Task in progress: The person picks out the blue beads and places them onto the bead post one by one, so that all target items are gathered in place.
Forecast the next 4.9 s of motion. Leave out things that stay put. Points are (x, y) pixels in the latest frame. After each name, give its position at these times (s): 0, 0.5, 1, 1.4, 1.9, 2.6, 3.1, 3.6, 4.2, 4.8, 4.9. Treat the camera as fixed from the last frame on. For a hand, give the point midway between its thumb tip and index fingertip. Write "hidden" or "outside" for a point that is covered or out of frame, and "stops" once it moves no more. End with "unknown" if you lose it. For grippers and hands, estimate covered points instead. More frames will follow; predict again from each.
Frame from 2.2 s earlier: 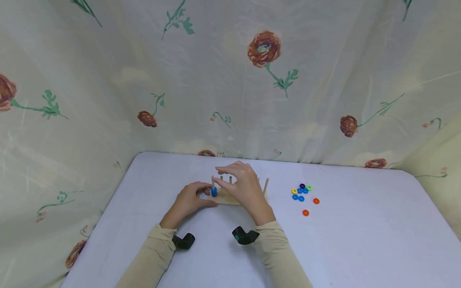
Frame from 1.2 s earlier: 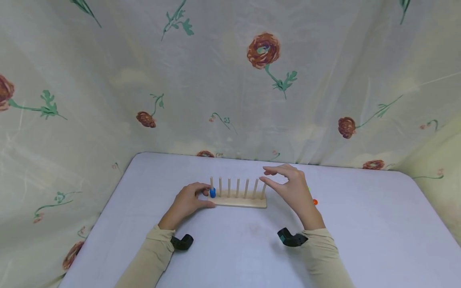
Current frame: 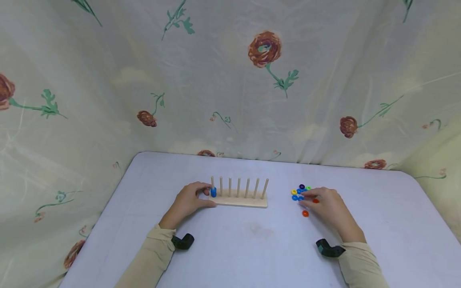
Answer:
blue bead: (301, 198) (300, 197) (300, 195) (298, 193) (287, 183) (250, 172) (223, 174) (213, 176) (213, 188) stops
right hand: (301, 195) (300, 196) (300, 193) (298, 191) (287, 181) (252, 172) (227, 172) (218, 174) stops

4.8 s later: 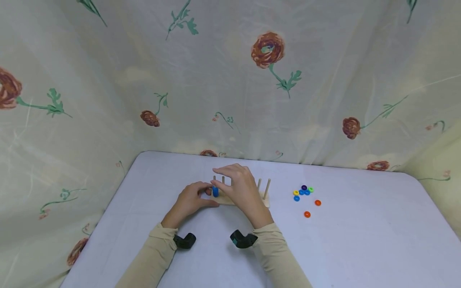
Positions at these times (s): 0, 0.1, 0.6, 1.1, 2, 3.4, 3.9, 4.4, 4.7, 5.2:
blue bead: (297, 198) (297, 198) (297, 198) (297, 198) (297, 198) (296, 198) (296, 197) (292, 191) (283, 182) (262, 169)
right hand: (218, 174) (220, 173) (235, 167) (267, 168) (298, 192) (296, 197) (296, 196) (293, 189) (284, 180) (264, 169)

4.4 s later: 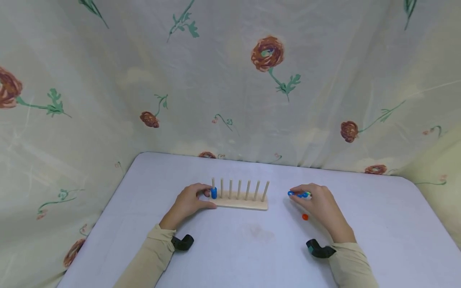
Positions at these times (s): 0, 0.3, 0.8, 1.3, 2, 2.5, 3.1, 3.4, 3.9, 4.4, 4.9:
blue bead: (290, 193) (282, 184) (260, 171) (232, 174) (214, 178) (213, 177) (214, 187) stops
right hand: (292, 192) (283, 183) (263, 171) (237, 174) (220, 176) (219, 176) (219, 175) (219, 175) (229, 172) (258, 172) (283, 175)

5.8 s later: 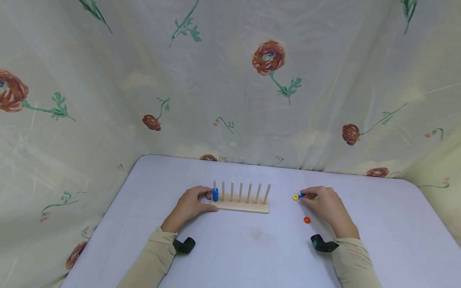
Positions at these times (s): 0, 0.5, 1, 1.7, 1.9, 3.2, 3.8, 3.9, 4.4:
blue bead: (301, 197) (301, 197) (299, 192) (296, 189) (291, 186) (227, 179) (215, 180) (215, 180) (215, 188)
right hand: (301, 193) (300, 197) (300, 191) (297, 188) (291, 185) (232, 178) (220, 178) stops

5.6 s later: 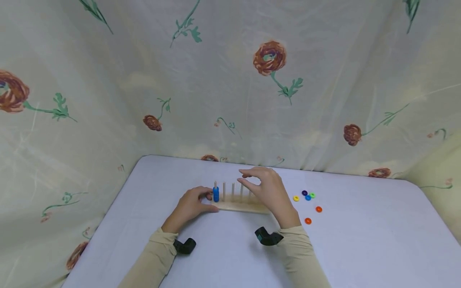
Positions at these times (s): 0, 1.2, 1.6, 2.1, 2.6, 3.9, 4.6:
blue bead: (308, 198) (308, 198) (308, 196) (308, 196) (305, 193) (280, 179) (236, 178)
right hand: (243, 175) (307, 189) (307, 195) (306, 195) (305, 192) (280, 178) (238, 177)

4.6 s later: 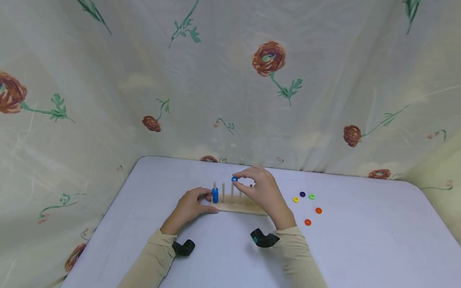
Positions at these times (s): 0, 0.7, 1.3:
blue bead: (235, 179) (216, 180) (215, 188)
right hand: (238, 178) (220, 179) (218, 179)

